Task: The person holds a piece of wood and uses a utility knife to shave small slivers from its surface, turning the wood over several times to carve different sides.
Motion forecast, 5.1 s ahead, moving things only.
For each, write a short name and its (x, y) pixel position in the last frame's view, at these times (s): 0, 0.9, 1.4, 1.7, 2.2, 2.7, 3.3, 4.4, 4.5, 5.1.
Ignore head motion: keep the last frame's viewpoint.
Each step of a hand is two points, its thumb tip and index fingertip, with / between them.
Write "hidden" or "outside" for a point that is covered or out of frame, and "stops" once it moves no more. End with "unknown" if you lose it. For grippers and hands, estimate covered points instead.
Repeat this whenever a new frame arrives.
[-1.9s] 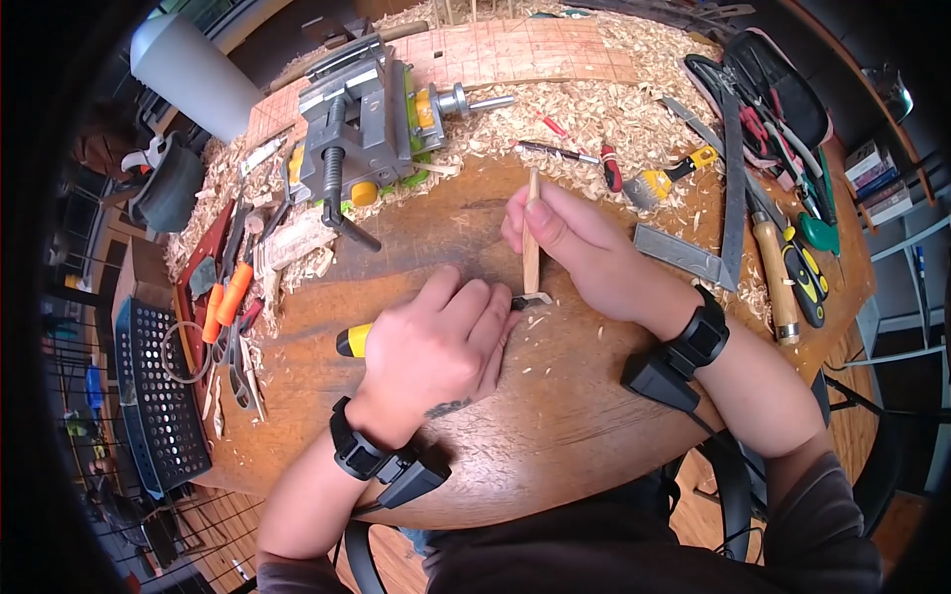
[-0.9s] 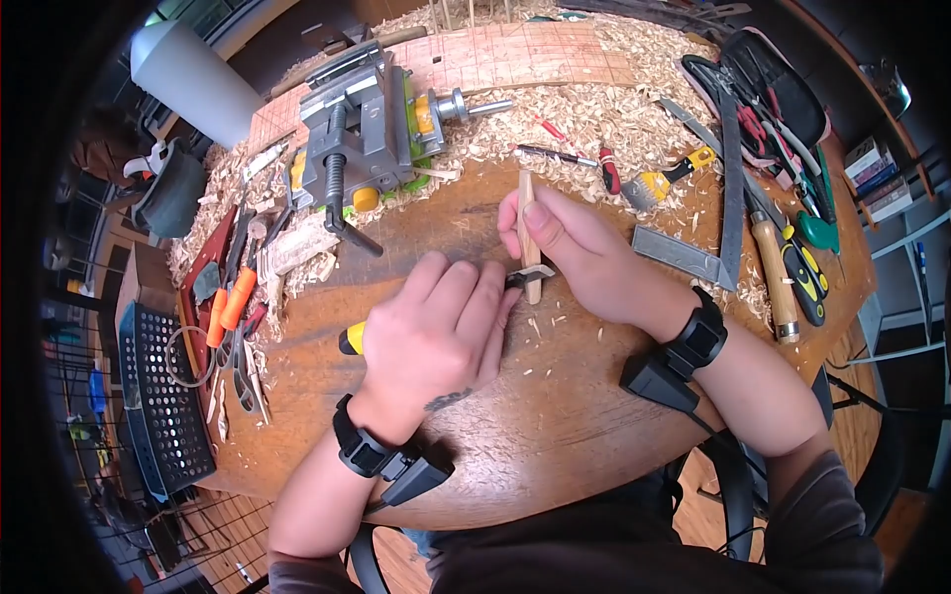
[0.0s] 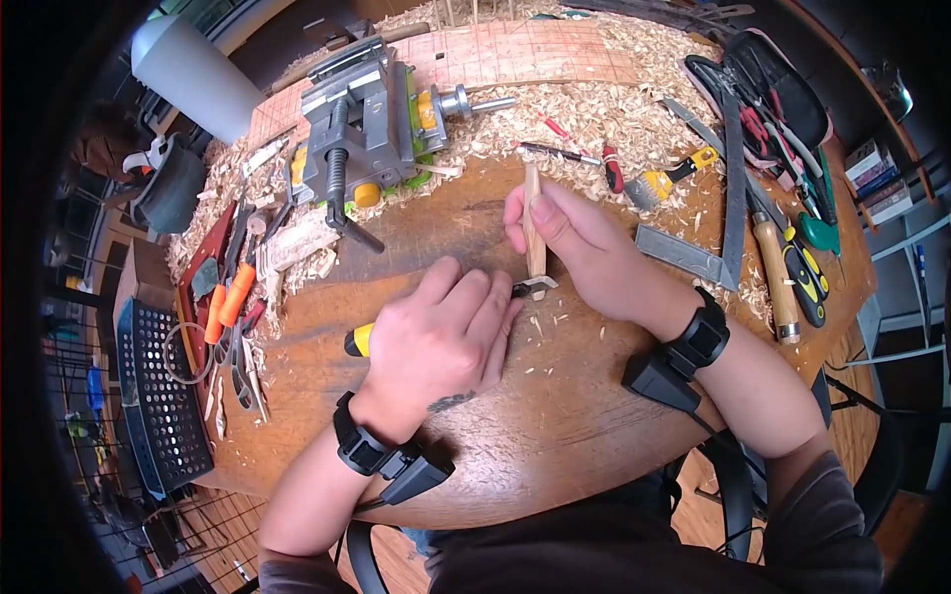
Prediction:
left hand: (501, 309)/(504, 285) (505, 305)/(504, 282) (507, 314)/(511, 291) (504, 282)/(502, 257) (507, 313)/(509, 290) (512, 312)/(511, 290) (505, 312)/(508, 289) (508, 310)/(509, 288) (508, 311)/(510, 290) (499, 291)/(501, 270)
right hand: (531, 197)/(511, 225) (534, 196)/(508, 223) (536, 196)/(505, 221) (537, 195)/(505, 219) (535, 196)/(503, 220) (536, 195)/(505, 220) (526, 202)/(507, 227) (518, 206)/(506, 225) (521, 205)/(509, 224) (534, 200)/(499, 204)

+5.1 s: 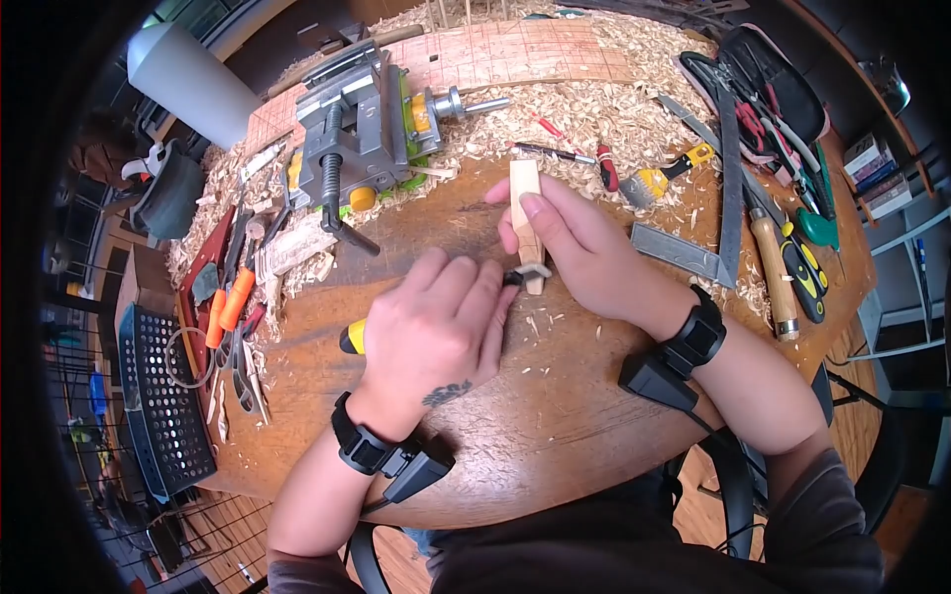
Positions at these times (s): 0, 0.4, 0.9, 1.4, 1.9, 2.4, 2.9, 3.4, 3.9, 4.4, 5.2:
yellow and black utility knife: (358, 336) (361, 337) (366, 351) (367, 345) (373, 357) (370, 345) (364, 342) (363, 339) (363, 340) (372, 351) (361, 338)
left hand: (494, 292)/(496, 270) (502, 289)/(502, 264) (502, 294)/(502, 267) (510, 295)/(504, 270) (511, 316)/(508, 294) (508, 297)/(505, 272) (505, 289)/(499, 261) (504, 284)/(499, 259) (500, 289)/(502, 263) (510, 312)/(508, 291) (505, 286)/(500, 260)

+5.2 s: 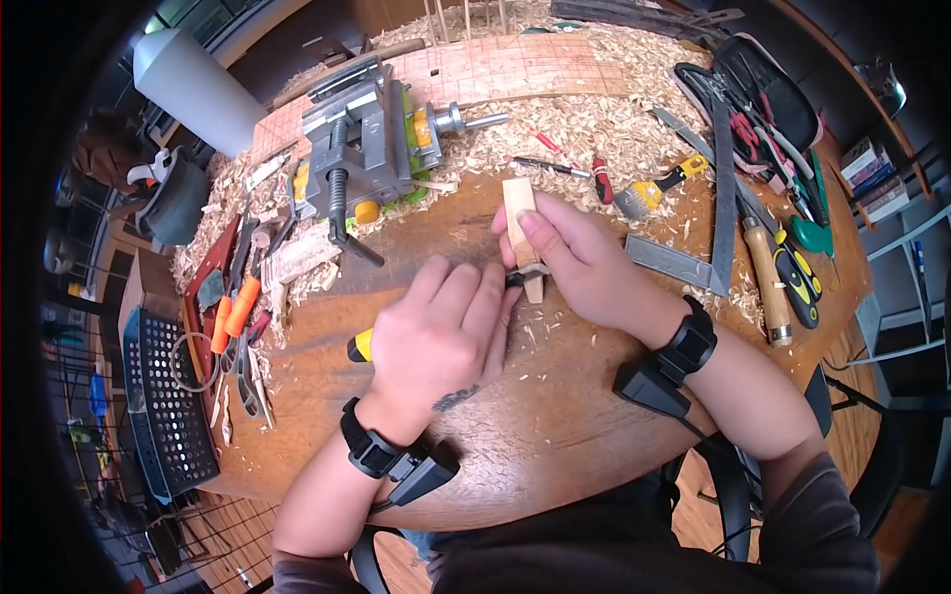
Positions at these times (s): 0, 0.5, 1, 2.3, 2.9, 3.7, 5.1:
yellow and black utility knife: (366, 345) (374, 357) (375, 354) (375, 355) (375, 361) (370, 360) (369, 357)
left hand: (503, 296)/(498, 272) (505, 322)/(507, 297) (504, 300)/(506, 273) (509, 303)/(504, 280) (506, 311)/(501, 289) stops
right hand: (524, 214)/(499, 230) (524, 214)/(501, 233) (525, 213)/(502, 231) (521, 216)/(504, 230) (513, 223)/(504, 231) (510, 228)/(524, 240) (517, 226)/(509, 208)

